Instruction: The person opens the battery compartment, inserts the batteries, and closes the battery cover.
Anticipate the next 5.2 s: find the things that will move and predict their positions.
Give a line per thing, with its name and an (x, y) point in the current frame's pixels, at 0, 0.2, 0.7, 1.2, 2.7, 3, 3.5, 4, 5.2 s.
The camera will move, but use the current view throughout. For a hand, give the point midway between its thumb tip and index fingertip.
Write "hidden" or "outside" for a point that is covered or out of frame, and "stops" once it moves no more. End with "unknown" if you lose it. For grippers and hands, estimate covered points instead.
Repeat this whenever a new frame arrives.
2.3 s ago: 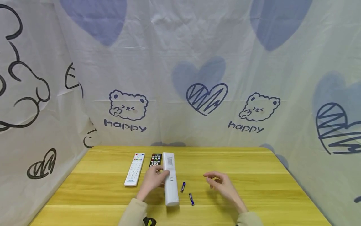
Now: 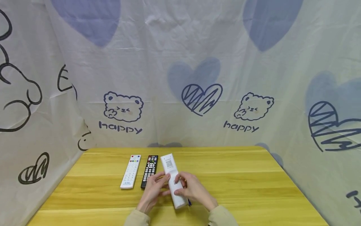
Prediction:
white remote with QR label: (173, 180) (174, 180) (173, 180) (173, 179) (166, 179) stops
white battery cover: (178, 191) (178, 191) (177, 190) (177, 189) (214, 187) (223, 188) (225, 190) stops
left hand: (170, 170) (170, 170) (170, 170) (169, 170) (160, 169) stops
right hand: (175, 184) (175, 184) (174, 185) (174, 183) (209, 179) (217, 180) (218, 180) (200, 179) (178, 183)

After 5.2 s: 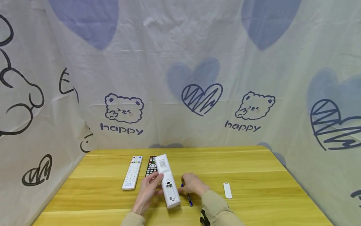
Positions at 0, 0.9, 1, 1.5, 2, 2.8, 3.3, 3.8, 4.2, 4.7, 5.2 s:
blue battery: (182, 186) (182, 185) (182, 185) (182, 182) (184, 178) (179, 184) (176, 187) (175, 188) (177, 189) hidden hidden
left hand: (163, 170) (163, 170) (163, 170) (164, 170) (165, 170) (169, 170) stops
right hand: (179, 183) (179, 184) (180, 184) (180, 179) (181, 175) (177, 182) (173, 184) (173, 185) (175, 187) stops

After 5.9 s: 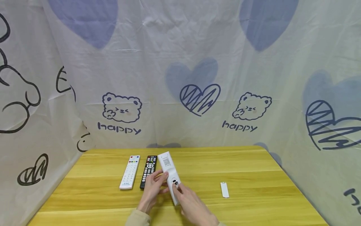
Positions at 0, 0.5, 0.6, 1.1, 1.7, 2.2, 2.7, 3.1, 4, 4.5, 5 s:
blue battery: (188, 200) (188, 200) (188, 200) (188, 200) (188, 200) (188, 199) (189, 199) (189, 199) (184, 188) (180, 190) (178, 192)
right hand: (175, 191) (176, 192) (176, 191) (174, 188) (183, 190) (182, 196) (185, 197) (186, 197) (181, 184) (178, 187) (176, 188)

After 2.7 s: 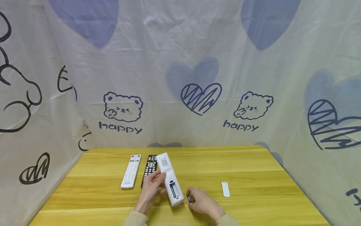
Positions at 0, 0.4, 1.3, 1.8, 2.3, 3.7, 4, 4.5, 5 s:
blue battery: (190, 198) (190, 198) (185, 187) (181, 189) (179, 192) (181, 192) stops
right hand: (186, 196) (187, 196) (182, 184) (179, 186) (177, 187) (179, 188) (179, 188) (180, 188) (192, 181)

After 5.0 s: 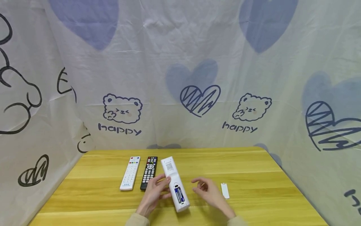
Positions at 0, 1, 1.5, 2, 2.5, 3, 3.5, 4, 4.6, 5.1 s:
white battery cover: (225, 191) (225, 191) (224, 190) (212, 187) (198, 187) (187, 193) (185, 196) stops
right hand: (191, 182) (218, 180) (218, 181) (208, 176) (195, 176) (185, 181) (182, 184) stops

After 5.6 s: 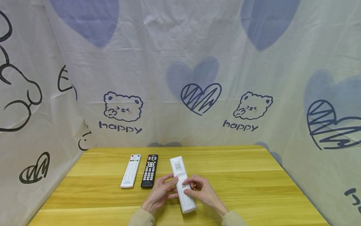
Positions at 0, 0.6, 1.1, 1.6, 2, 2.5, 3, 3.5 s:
white remote with QR label: (183, 183) (183, 183) (179, 181) (176, 179) (172, 178) (171, 179) (169, 183) (169, 183)
white battery cover: (186, 195) (186, 194) (182, 192) (178, 191) hidden hidden hidden hidden
left hand: (178, 173) (178, 173) (175, 170) (174, 169) (173, 168) (172, 170) (172, 171) unknown
right hand: (183, 184) (184, 182) (189, 176) (194, 175) (195, 176) stops

